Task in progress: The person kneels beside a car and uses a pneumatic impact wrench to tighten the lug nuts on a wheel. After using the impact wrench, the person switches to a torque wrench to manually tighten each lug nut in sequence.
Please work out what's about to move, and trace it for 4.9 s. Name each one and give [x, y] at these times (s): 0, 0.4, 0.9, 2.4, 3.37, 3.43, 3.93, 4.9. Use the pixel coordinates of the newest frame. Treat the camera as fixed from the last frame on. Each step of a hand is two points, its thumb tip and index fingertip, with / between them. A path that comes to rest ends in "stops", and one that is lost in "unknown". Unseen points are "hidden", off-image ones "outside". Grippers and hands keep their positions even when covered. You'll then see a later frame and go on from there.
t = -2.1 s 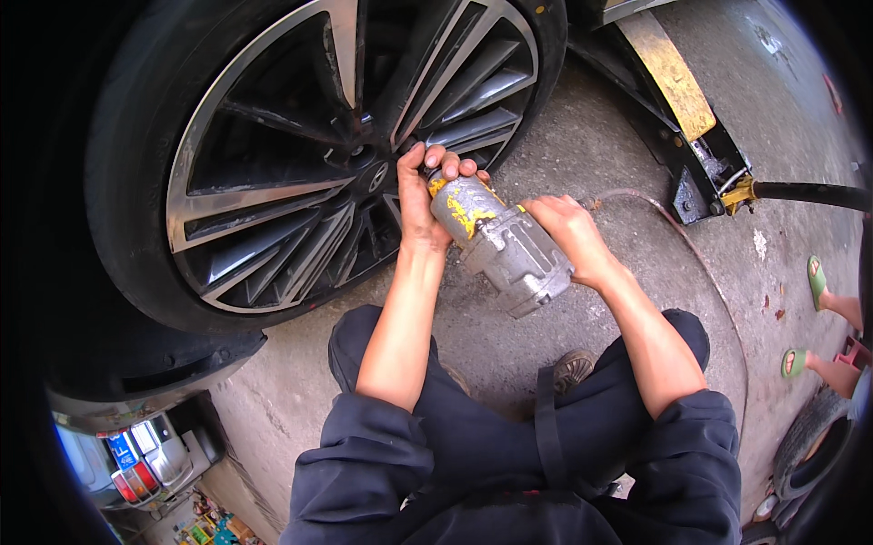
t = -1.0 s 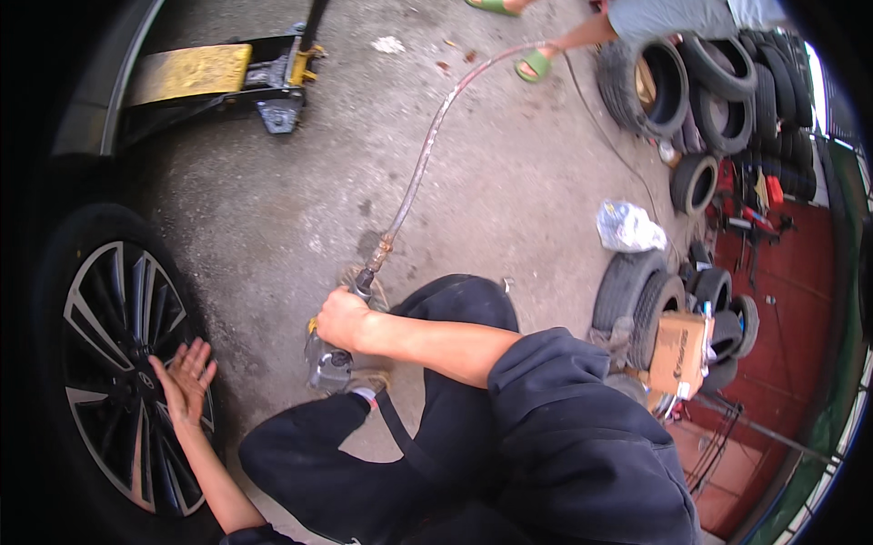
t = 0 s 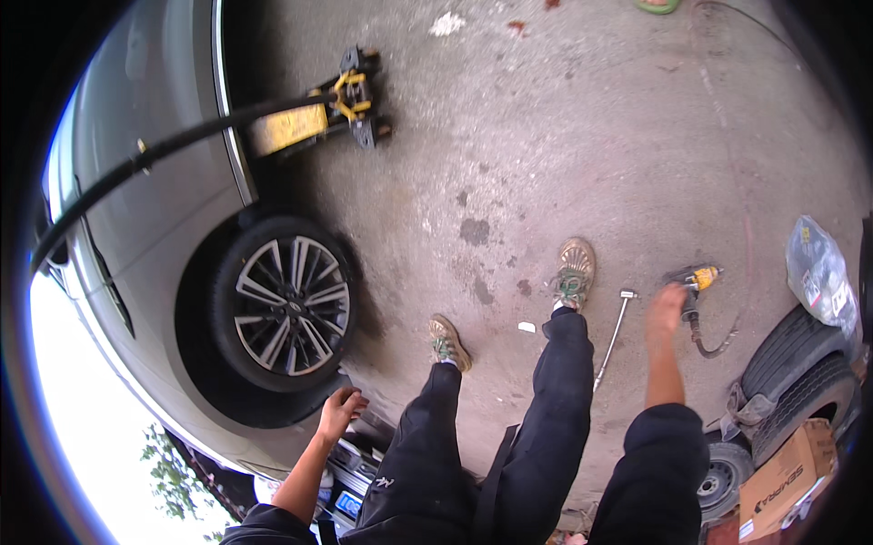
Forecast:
yellow and black floor jack: [314, 119] [314, 119] [238, 135] [275, 113] [263, 79] [263, 74] [285, 21] hidden
left hand: [357, 392]/[360, 392] [101, 338]/[112, 306] unknown
right hand: [659, 305]/[669, 288] [507, 282]/[512, 271] unknown

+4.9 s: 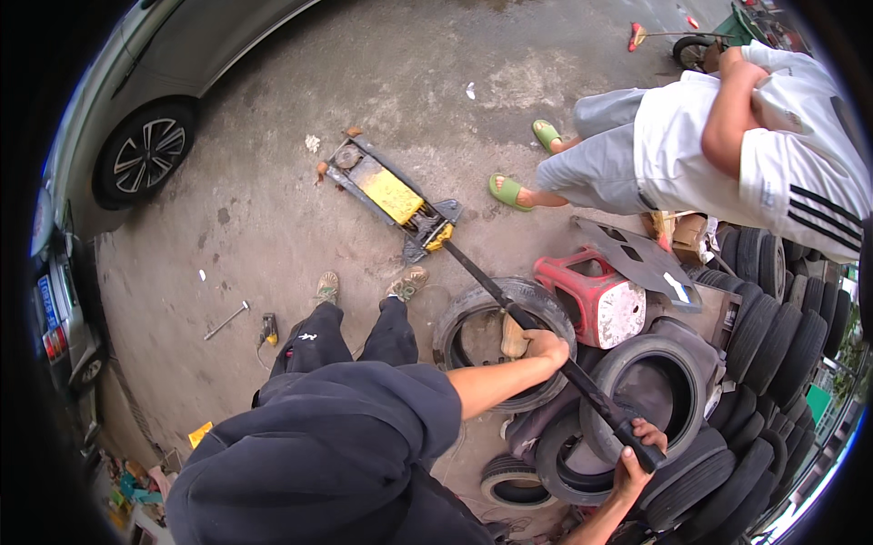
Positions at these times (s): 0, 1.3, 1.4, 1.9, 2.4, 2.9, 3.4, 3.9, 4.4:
yellow and black floor jack: [396, 200] [327, 220] stops
long chrome torque wrench: [226, 322] [226, 322] [226, 322] [223, 325] [230, 322] [227, 325] [211, 302] [145, 220] [128, 167]
left hand: [558, 338]/[524, 334] [256, 327]/[256, 326] [258, 314]/[258, 313] [258, 312]/[253, 309] [254, 303]/[259, 307] [247, 315]/[250, 330] [232, 284]/[237, 286] [161, 246]/[165, 248] [151, 174]/[155, 170]
right hand: [625, 451]/[647, 438] [222, 210]/[227, 210] [240, 244]/[242, 244] [217, 266]/[222, 263] [188, 260]/[189, 260] [202, 231]/[204, 233] [200, 246]/[201, 248] [178, 218]/[172, 219] [160, 127]/[164, 118]

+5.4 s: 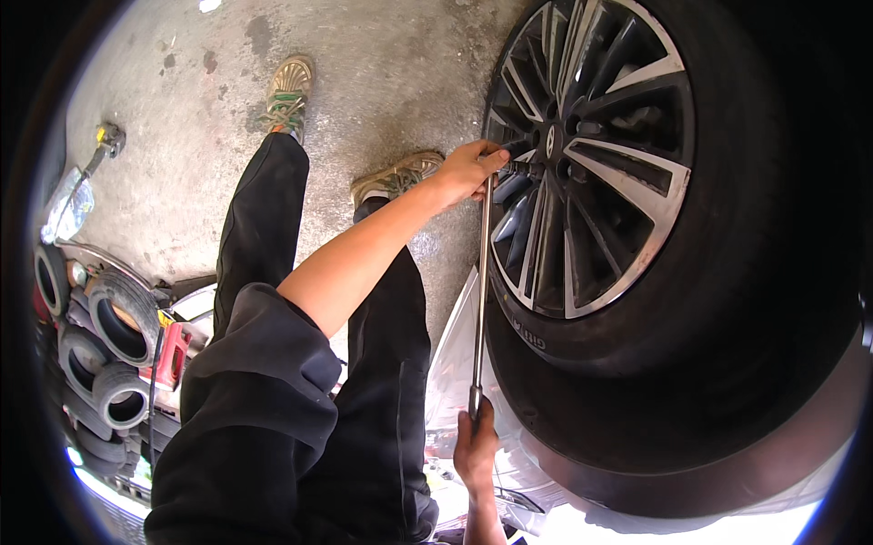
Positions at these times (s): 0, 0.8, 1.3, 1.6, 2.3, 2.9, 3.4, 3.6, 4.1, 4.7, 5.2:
long chrome torque wrench: [482, 293] [474, 242] [472, 242] [481, 234] [473, 240] [462, 246] [478, 238] [478, 238] [465, 229] [471, 211] [463, 216]
left hand: [508, 153]/[507, 161] [526, 174]/[517, 161] [524, 129]/[513, 138] [535, 133]/[522, 136] [528, 135]/[506, 135] [525, 128]/[500, 130] [543, 136]/[533, 128] [542, 133]/[528, 127] [519, 83]/[495, 79] [524, 100]/[494, 99] [537, 98]/[510, 94]
right hand: [465, 416]/[478, 399] [438, 301]/[442, 314] [445, 281]/[448, 289] [446, 263]/[449, 270] [441, 279]/[450, 283] [450, 309]/[453, 319] [452, 303]/[458, 315] [448, 297]/[449, 308] [438, 265]/[444, 270] [442, 252]/[448, 258] [440, 250]/[448, 256]

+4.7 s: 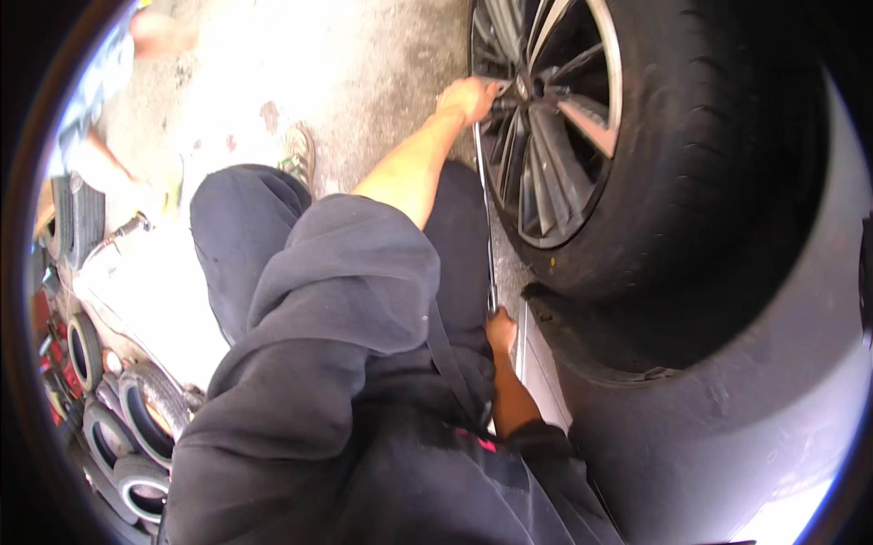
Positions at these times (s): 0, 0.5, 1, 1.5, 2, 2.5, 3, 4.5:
long chrome torque wrench: [487, 218] [478, 220] [484, 208] [525, 191] [499, 195] [477, 221] [487, 209] [497, 199]
left hand: [495, 100]/[474, 118] [501, 84]/[482, 101] [492, 81]/[482, 96] [515, 71]/[507, 88] [477, 52]/[479, 78] [465, 122]/[469, 155] [475, 68]/[479, 83] [507, 64]/[502, 81]
right hand: [481, 313]/[490, 320] [478, 308]/[489, 315] [498, 335]/[508, 342] [556, 349]/[576, 342] [504, 329]/[517, 356] [482, 331]/[489, 337] [487, 320]/[495, 330] [500, 319]/[511, 327]

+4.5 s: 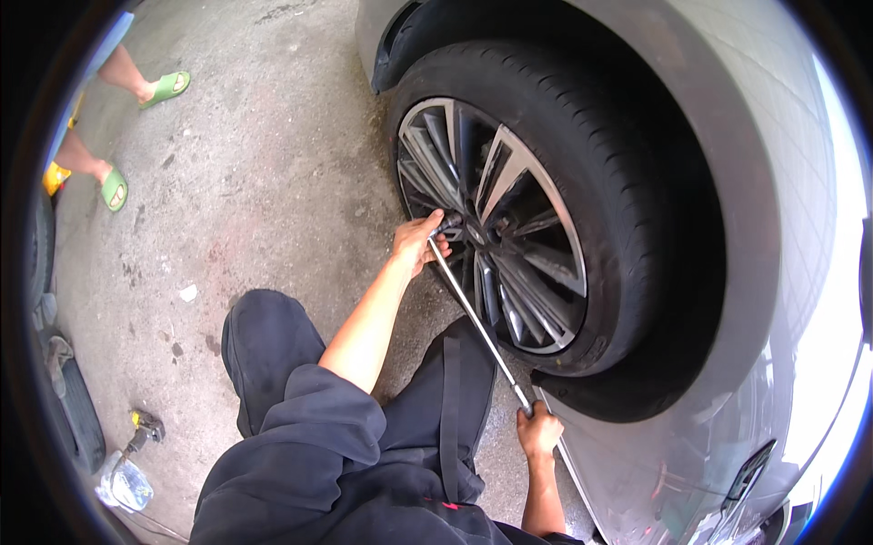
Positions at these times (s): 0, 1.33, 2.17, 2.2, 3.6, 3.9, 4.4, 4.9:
long chrome torque wrench: [480, 327] [514, 343] [484, 342] [483, 343] [492, 328] [490, 328] [523, 365] [508, 357]
left hand: [440, 211]/[439, 226] [444, 204]/[446, 218] [418, 216]/[420, 229] [418, 217]/[419, 230] [459, 215]/[442, 212] [459, 216]/[443, 208] [482, 246]/[469, 244] [484, 248]/[471, 241]
right hand: [524, 409]/[535, 409] [573, 429]/[591, 428] [527, 422]/[537, 422] [524, 422]/[534, 421] [538, 418]/[551, 415] [544, 419]/[552, 416] [585, 456]/[592, 451] [547, 438]/[559, 442]

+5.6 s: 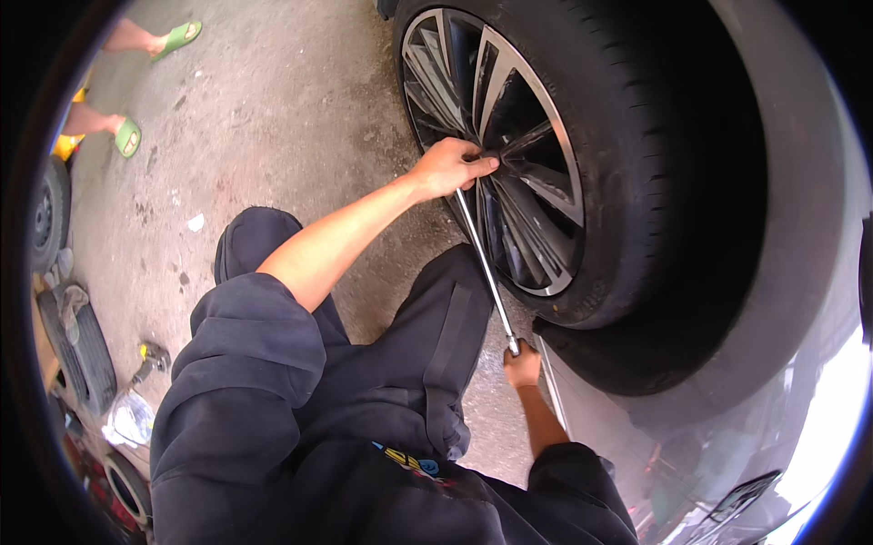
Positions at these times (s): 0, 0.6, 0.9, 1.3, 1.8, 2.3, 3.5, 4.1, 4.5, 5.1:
long chrome torque wrench: [486, 267] [479, 251] [484, 253] [489, 264] [554, 309] [550, 306] [494, 285] [499, 295] [520, 302] [519, 336]
left hand: [498, 164]/[484, 175] [505, 165]/[480, 156] [505, 164]/[482, 156] [502, 161]/[483, 158] [492, 152]/[485, 176] [502, 150]/[496, 175] [488, 270]/[501, 291] [490, 274]/[505, 296] [507, 268]/[534, 302] [447, 231]/[473, 251]
right hand: [507, 348]/[512, 346] [493, 319]/[500, 319] [491, 321]/[499, 319] [504, 335]/[510, 334] [649, 439]/[660, 432] [617, 437]/[629, 446] [545, 414]/[557, 402] [544, 415]/[555, 406] [575, 417]/[583, 410] [583, 450]/[595, 452]

